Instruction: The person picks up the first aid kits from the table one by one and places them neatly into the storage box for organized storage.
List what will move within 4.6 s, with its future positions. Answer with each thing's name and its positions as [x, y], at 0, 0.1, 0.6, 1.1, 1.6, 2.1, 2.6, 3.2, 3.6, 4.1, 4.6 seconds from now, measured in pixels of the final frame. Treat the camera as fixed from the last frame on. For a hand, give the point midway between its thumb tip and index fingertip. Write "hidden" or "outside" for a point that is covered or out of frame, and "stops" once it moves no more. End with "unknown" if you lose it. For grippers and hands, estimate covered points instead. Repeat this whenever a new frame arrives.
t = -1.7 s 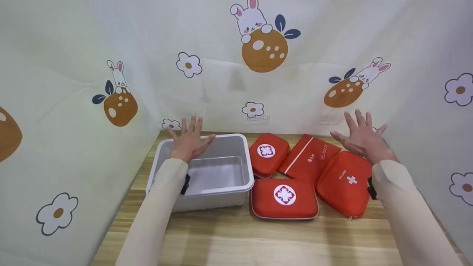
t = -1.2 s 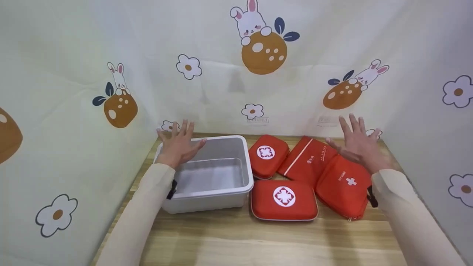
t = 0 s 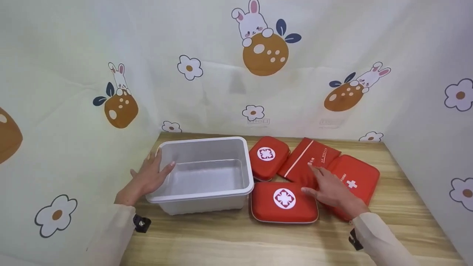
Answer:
large red hard first aid case with round emblem: [285, 202] [285, 202] [285, 202] [283, 203] [280, 202] [286, 197] [293, 181] [283, 161] [258, 156] [235, 161] [212, 164]
left hand: [165, 158] [164, 161] [158, 163] [157, 163] [151, 164] stops
right hand: [303, 180] [302, 183] [301, 190] [299, 194] [298, 192] [303, 181] [315, 165] [306, 146] [282, 141] [260, 146] [237, 150]

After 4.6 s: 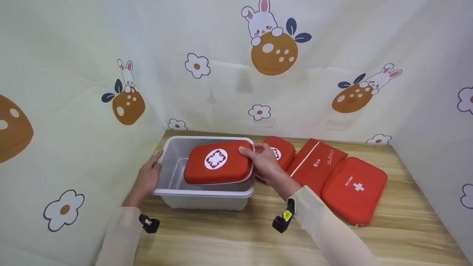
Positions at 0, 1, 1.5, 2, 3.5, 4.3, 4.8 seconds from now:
large red hard first aid case with round emblem: [218, 163] [203, 172] [203, 176] [201, 179] stops
right hand: [243, 149] [223, 160] [220, 164] [220, 173] [228, 162] [273, 157] [306, 166]

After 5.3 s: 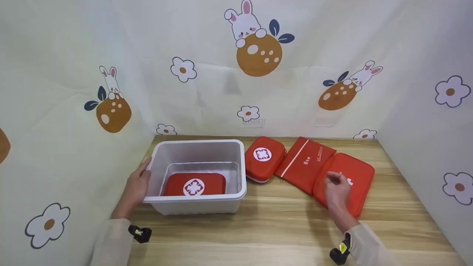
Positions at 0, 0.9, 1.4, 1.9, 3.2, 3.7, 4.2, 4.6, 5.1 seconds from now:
red soft FIRST AID bag with white cross: [345, 183] [345, 183] [345, 184] [345, 185] [356, 168] [340, 164] [319, 162] [302, 158] [283, 156]
right hand: [324, 179] [355, 200] [351, 207] [349, 205] [372, 183] [363, 176] [346, 170] [332, 162] [312, 156]

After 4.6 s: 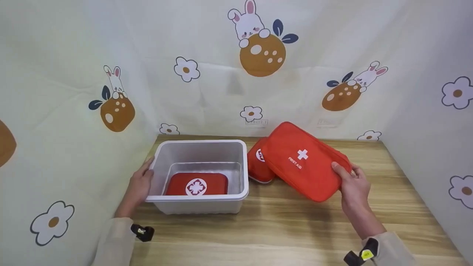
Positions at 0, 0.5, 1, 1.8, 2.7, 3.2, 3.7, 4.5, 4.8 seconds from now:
red soft FIRST AID bag with white cross: [305, 160] [285, 157] [262, 156] [223, 158] [203, 167] [197, 169] stops
right hand: [335, 163] [315, 158] [295, 150] [252, 145] [224, 150] [216, 151] [214, 160] [226, 163] [226, 167]

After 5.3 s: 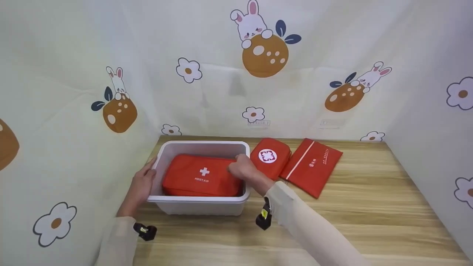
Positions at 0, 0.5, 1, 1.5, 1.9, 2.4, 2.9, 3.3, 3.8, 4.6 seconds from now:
right hand: [228, 167] [231, 155] [259, 157] [280, 166] [297, 175] [310, 185] [313, 193] [311, 196] [312, 196] [324, 182]

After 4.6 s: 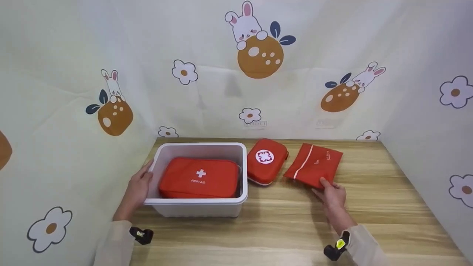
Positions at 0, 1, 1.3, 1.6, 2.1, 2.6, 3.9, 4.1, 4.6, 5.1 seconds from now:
flat red pouch with white stripe: [314, 165] [328, 167] [327, 168] [328, 170] [328, 171] [324, 168] [286, 154] [277, 152] [253, 149] [230, 158]
right hand: [321, 182] [336, 173] [335, 180] [336, 180] [336, 181] [335, 175] [305, 161] [297, 158] [274, 151] [248, 154]

